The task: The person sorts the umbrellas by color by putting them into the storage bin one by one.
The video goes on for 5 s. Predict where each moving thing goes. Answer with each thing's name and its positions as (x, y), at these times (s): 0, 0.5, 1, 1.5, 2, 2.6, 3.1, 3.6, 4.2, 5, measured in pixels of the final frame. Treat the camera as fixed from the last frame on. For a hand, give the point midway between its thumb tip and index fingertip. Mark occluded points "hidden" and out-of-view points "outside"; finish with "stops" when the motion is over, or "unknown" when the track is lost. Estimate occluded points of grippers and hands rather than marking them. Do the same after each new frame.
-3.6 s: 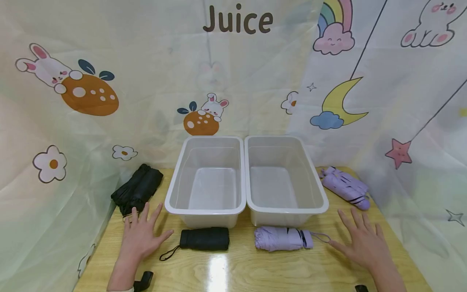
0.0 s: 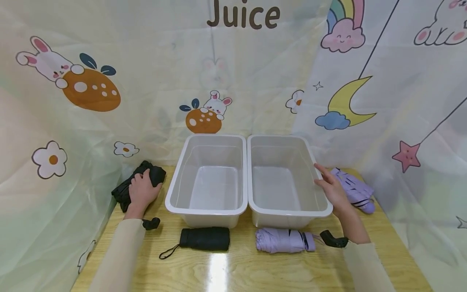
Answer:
black folded umbrella: (149, 185) (153, 187) (154, 186) (149, 163) (164, 141) (207, 146) (218, 155) (220, 163) (220, 168) (219, 167)
left hand: (154, 177) (158, 182) (159, 180) (154, 157) (174, 137) (215, 145) (227, 157) (229, 165) stops

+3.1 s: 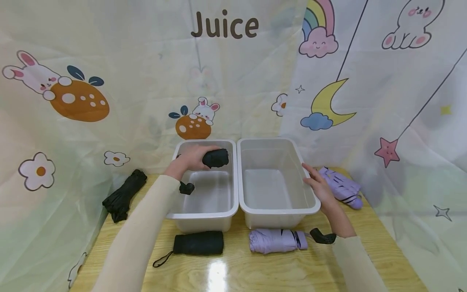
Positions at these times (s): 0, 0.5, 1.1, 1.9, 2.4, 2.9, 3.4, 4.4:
black folded umbrella: (207, 158) (210, 166) (210, 170) (208, 172) (200, 170) stops
left hand: (217, 161) (220, 169) (219, 173) (217, 171) (204, 149) (146, 156) (129, 182) (137, 195)

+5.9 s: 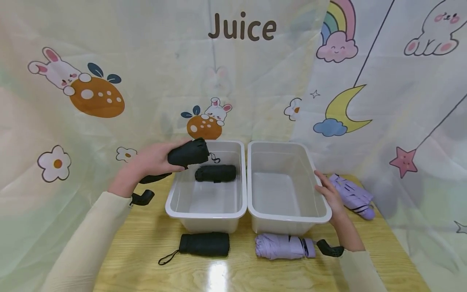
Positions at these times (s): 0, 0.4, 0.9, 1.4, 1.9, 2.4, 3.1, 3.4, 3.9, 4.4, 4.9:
black folded umbrella: (176, 159) (209, 165) (215, 173) (217, 178) (218, 179) (216, 183) stops
left hand: (188, 155) (219, 161) (224, 173) (225, 179) (225, 180) (224, 184) (216, 171) (205, 171) (200, 229) (213, 251) (217, 252)

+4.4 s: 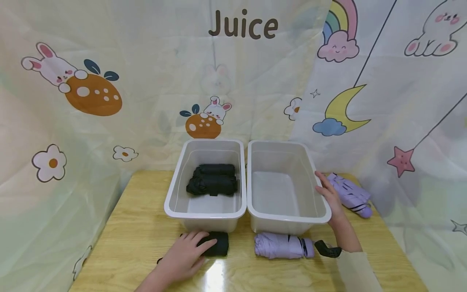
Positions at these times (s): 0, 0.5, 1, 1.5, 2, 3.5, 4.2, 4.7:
black folded umbrella with wrist loop: (206, 243) (208, 247) (209, 251) (207, 246) (206, 213) (218, 168) stops
left hand: (212, 251) (217, 252) (220, 251) (219, 249) (221, 216) (228, 170) stops

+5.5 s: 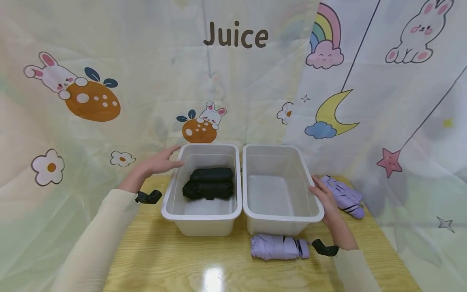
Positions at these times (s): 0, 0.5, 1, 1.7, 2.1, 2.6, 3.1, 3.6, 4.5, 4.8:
lavender folded umbrella: (342, 200) (342, 200) (335, 195) (336, 195) (330, 195) (333, 193) (332, 162) (292, 147) (260, 164) (259, 168)
left hand: (185, 155) (175, 176) stops
right hand: (314, 180) (312, 177) (334, 183) (339, 196) (328, 194) (332, 191) (327, 161) (287, 147) (256, 164) (256, 169)

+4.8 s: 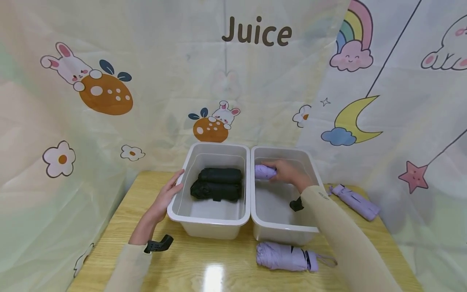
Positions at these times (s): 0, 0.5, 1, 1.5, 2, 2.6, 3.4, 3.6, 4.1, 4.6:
right hand: (267, 173) (267, 175) (267, 179) (274, 168) (311, 155) (356, 176) (353, 195) (350, 199) (351, 198) (346, 192)

